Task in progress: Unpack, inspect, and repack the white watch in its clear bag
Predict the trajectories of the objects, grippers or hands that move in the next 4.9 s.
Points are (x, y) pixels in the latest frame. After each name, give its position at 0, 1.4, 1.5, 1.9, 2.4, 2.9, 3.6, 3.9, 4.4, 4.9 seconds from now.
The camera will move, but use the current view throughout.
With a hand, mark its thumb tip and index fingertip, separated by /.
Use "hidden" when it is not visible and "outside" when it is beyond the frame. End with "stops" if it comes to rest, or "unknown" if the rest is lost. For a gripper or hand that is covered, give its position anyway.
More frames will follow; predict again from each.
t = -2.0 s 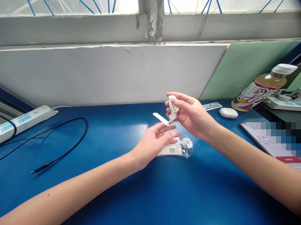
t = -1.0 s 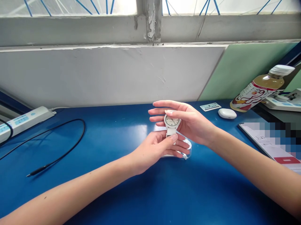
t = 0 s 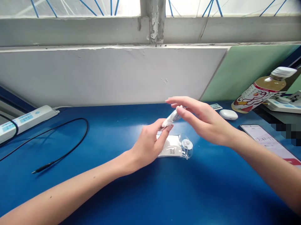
white wristwatch: (172, 117) (188, 138) (186, 137) (182, 135) hidden hidden hidden hidden hidden hidden
clear plastic bag with white label: (173, 147) (171, 140) (170, 139) (171, 138) (171, 138) (173, 135) stops
left hand: (172, 128)/(175, 128) (173, 149)/(175, 127) (174, 149)/(175, 130) (174, 148)/(173, 131) (173, 147)/(172, 131) (170, 143)/(171, 129) stops
right hand: (179, 111)/(167, 106) (194, 143)/(185, 135) (192, 143)/(183, 137) (192, 138)/(185, 133) (188, 152)/(179, 128) (195, 136)/(187, 126) (184, 146)/(176, 133) stops

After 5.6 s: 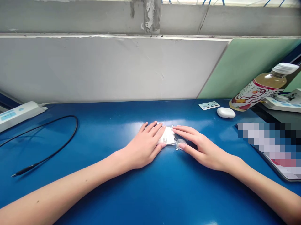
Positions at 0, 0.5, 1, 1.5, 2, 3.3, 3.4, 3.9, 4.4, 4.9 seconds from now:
white wristwatch: hidden hidden hidden hidden (179, 127) (172, 139) (172, 138) (174, 136) stops
clear plastic bag with white label: (167, 136) (168, 136) (167, 137) (167, 137) (173, 131) (170, 143) (170, 142) (172, 139) stops
left hand: (165, 144)/(166, 128) (165, 144)/(165, 129) (165, 145)/(166, 129) (166, 146)/(168, 130) (163, 144)/(166, 128) (157, 135)/(160, 126) (158, 136)/(161, 126) (156, 128)/(159, 124) (157, 132)/(159, 131) (171, 156)/(165, 121)
right hand: (179, 146)/(172, 131) (175, 154)/(170, 132) (170, 154)/(168, 133) (180, 136)/(169, 133) (188, 126)/(185, 125) (176, 155)/(168, 130) (176, 157)/(168, 130) (178, 153)/(170, 127) (182, 148)/(177, 121) (183, 151)/(178, 120)

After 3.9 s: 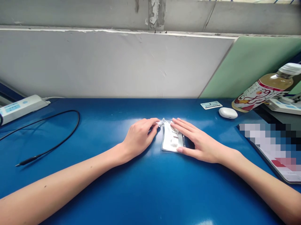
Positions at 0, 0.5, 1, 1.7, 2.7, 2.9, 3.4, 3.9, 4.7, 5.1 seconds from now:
clear plastic bag with white label: (172, 137) (173, 136) (173, 136) (173, 136) (170, 132) (169, 133) (170, 134) (171, 134) (174, 124) (173, 130)
left hand: (157, 126)/(160, 122) (158, 130)/(159, 128) (171, 153)/(166, 119) (169, 152)/(165, 120) (167, 144)/(166, 122) (167, 146)/(163, 122) (166, 144)/(163, 124) (167, 146)/(163, 124) (165, 140)/(162, 113) (162, 139)/(164, 113)
right hand: (178, 151)/(170, 125) (182, 146)/(178, 119) (183, 150)/(179, 118) (182, 150)/(177, 120) (185, 140)/(178, 121) (185, 141)/(178, 122) (185, 142)/(179, 127) (184, 146)/(178, 124) (189, 125)/(189, 132) (186, 128)/(183, 124)

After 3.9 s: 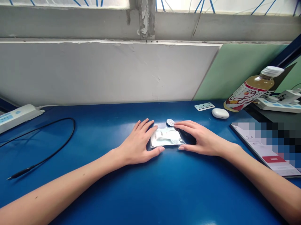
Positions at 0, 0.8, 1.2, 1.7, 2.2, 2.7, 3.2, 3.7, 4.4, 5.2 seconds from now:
clear plastic bag with white label: (167, 137) (169, 128) (168, 133) (168, 137) (168, 138) (167, 138) (168, 138) (167, 137) stops
left hand: (163, 149)/(159, 127) (161, 144)/(157, 117) (159, 142)/(159, 117) (161, 147)/(160, 128) (162, 148)/(163, 129) (162, 148)/(162, 130) (161, 148)/(161, 129) (163, 148)/(159, 126) (163, 148)/(158, 130) (159, 148)/(158, 131)
right hand: (180, 149)/(173, 127) (183, 128)/(184, 134) (180, 131)/(178, 127) (180, 131)/(177, 122) (178, 143)/(173, 127) (180, 137)/(172, 129) (177, 143)/(172, 128) (179, 140)/(176, 130) (184, 135)/(174, 129) (182, 137)/(175, 132)

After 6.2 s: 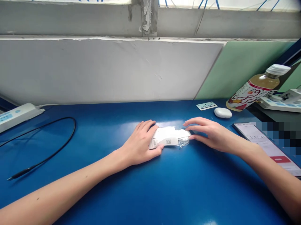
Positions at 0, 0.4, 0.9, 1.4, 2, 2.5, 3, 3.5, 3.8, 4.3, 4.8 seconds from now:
white wristwatch: (182, 134) (185, 136) (190, 136) (186, 133) (200, 113) (185, 129) (187, 134) (172, 111) (169, 114) (167, 113) (163, 112)
left hand: (162, 146)/(160, 131) (161, 146)/(161, 127) (161, 147)/(161, 129) (163, 146)/(162, 130) (162, 146)/(161, 127) (161, 145)/(161, 120) (168, 139)/(177, 137) (178, 127)/(186, 142) (179, 133)/(186, 148) (173, 131)/(182, 141) (175, 132)/(176, 141)
right hand: (190, 137)/(185, 134) (185, 144)/(179, 134) (189, 143)/(183, 137) (189, 135)/(182, 131) (204, 117)/(195, 112) (190, 133)/(180, 126) (177, 136)/(178, 132) (170, 91)/(154, 108) (165, 97)/(151, 111) (169, 95)/(151, 105) (165, 99)/(156, 106)

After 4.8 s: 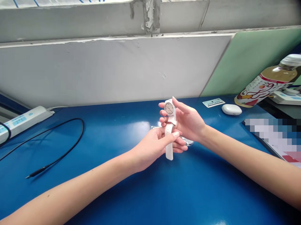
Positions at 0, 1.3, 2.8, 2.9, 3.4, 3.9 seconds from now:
white wristwatch: (170, 111) (174, 104) (170, 110) (166, 106) (181, 126) (187, 128)
clear plastic bag with white label: (173, 135) (173, 135) (173, 135) (173, 135) (173, 135) (177, 140)
left hand: (184, 131)/(184, 139) (159, 113)/(171, 115) (175, 120)/(179, 126) (169, 118)/(171, 119) (169, 133)/(179, 122) (175, 147)/(179, 121)
right hand: (171, 97)/(162, 104) (178, 92)/(162, 94) (168, 104)/(159, 97) (171, 107)/(164, 97) (187, 132)/(181, 119) (192, 129)/(185, 123)

